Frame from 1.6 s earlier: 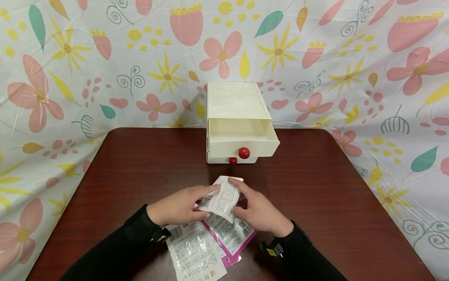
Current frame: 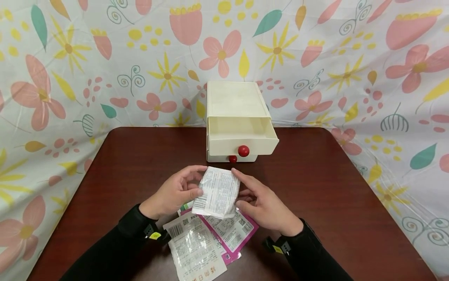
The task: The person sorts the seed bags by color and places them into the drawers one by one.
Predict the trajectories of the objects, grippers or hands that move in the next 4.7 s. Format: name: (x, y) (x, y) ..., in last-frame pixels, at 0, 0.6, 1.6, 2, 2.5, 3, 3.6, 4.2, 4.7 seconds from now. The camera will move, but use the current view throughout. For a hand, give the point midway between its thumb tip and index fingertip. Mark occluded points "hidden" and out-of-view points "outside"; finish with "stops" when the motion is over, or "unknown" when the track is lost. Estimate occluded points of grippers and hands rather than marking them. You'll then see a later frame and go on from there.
white and yellow seed packet: (218, 192) (222, 190) (223, 188) (223, 190) (222, 194) (227, 194) (259, 173) (275, 168) (284, 164)
left hand: (211, 181) (205, 178) (203, 176) (200, 180) (197, 195) (196, 204) (186, 187) (176, 159) (170, 152)
right hand: (241, 187) (252, 179) (251, 187) (252, 188) (256, 191) (264, 189) (296, 171) (317, 169) (324, 171)

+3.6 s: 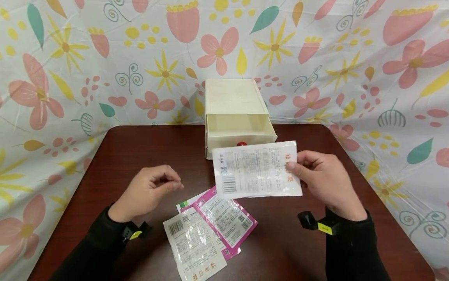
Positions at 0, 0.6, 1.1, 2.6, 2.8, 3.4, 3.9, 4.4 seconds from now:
white and yellow seed packet: (257, 169) (273, 164) (281, 160) (248, 146) (247, 145) (237, 138) (233, 134) (230, 133)
left hand: (185, 184) (175, 156) (169, 150) (165, 150) unknown
right hand: (294, 166) (314, 165) (320, 166) (281, 156) (277, 155) (264, 146) (256, 140) (253, 136)

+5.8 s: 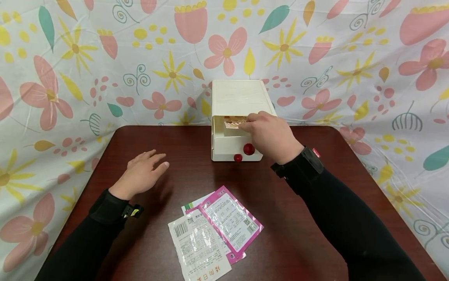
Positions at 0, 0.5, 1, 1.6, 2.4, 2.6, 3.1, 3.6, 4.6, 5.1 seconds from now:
right hand: (253, 129) (252, 131) (250, 130) (249, 134) (252, 132) (253, 133) (252, 137) (263, 149) (264, 228) (261, 242)

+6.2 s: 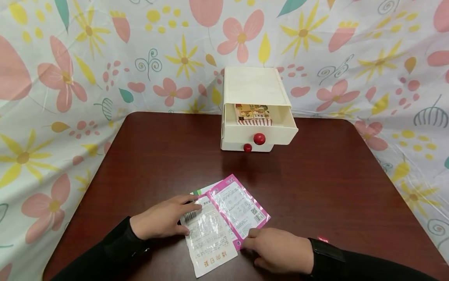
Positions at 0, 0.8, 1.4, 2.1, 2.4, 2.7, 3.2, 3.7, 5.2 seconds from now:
white and yellow seed packet: (208, 236) (209, 234) (211, 236) (215, 232) (217, 233) (219, 240) (219, 243) (218, 244) (225, 227)
left hand: (202, 221) (205, 222) (210, 224) (203, 215) (206, 218) (214, 223) (220, 223) (217, 227) (213, 220)
right hand: (254, 259) (240, 254) (234, 241) (256, 250) (253, 255) (240, 253) (237, 253) (237, 254) (255, 224)

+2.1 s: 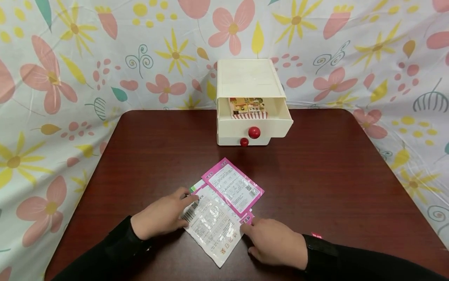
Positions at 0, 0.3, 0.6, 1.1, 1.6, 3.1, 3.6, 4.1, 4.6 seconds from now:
white and yellow seed packet: (213, 228) (215, 229) (217, 237) (217, 239) (215, 241) (222, 224) (226, 215) (228, 208) (231, 205)
left hand: (200, 212) (203, 215) (212, 220) (217, 219) (215, 224) (209, 217) (205, 209) (203, 207) (201, 206)
right hand: (254, 245) (251, 250) (238, 249) (235, 249) (235, 249) (253, 219) (258, 213) (266, 208) (271, 204)

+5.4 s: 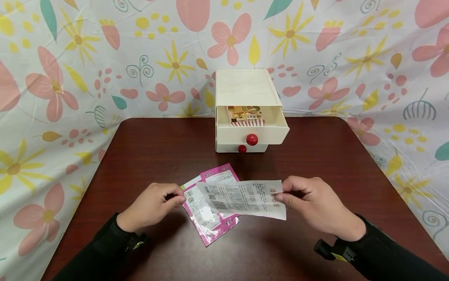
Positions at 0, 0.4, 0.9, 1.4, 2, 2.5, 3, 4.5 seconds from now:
white and yellow seed packet: (244, 198) (252, 191) (261, 184) (270, 168) (274, 156) (269, 144) (262, 140) (249, 128)
left hand: (191, 202) (188, 193) (188, 174) (187, 164) (185, 159) stops
right hand: (286, 200) (294, 197) (308, 193) (324, 189) (324, 180) (310, 156) (297, 150) (273, 139)

